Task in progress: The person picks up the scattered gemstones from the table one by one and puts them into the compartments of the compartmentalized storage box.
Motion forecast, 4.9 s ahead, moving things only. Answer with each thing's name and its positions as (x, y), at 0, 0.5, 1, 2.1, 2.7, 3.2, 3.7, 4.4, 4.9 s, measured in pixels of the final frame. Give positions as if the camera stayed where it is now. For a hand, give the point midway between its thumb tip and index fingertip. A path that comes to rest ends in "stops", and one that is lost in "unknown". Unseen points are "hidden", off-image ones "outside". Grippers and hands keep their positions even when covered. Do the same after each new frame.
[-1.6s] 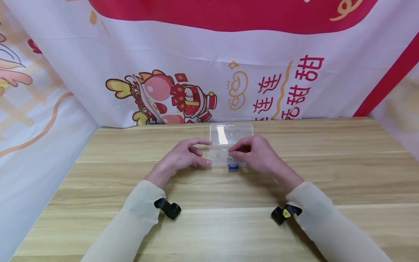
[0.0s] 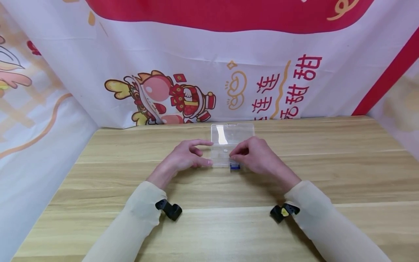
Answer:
right hand: (228, 158) (228, 158) (228, 158) (228, 158) (228, 158) (228, 157) (232, 155) (255, 152) (272, 158)

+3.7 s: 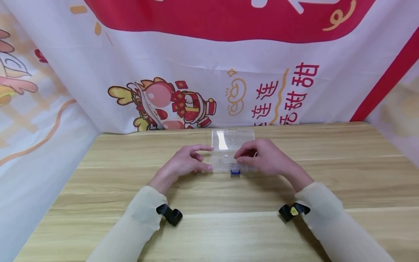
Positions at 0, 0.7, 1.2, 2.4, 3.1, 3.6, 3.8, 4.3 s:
small clear gemstone: hidden hidden hidden (282, 172) (278, 167) (272, 156) (266, 155) (251, 153)
right hand: (233, 159) (255, 156) (272, 163) (278, 172) (274, 166) (268, 157) (263, 155) (249, 153)

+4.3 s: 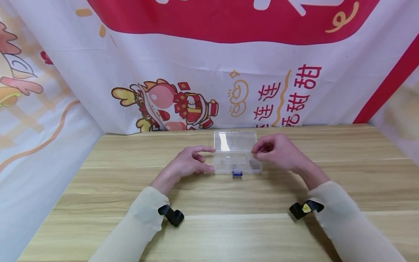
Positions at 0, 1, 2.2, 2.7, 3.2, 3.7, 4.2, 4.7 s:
small clear gemstone: (253, 154) (237, 156) (226, 163) (226, 164) (225, 163) (222, 164) stops
right hand: (251, 154) (236, 158) (224, 164) (225, 164) (223, 164) (219, 164) stops

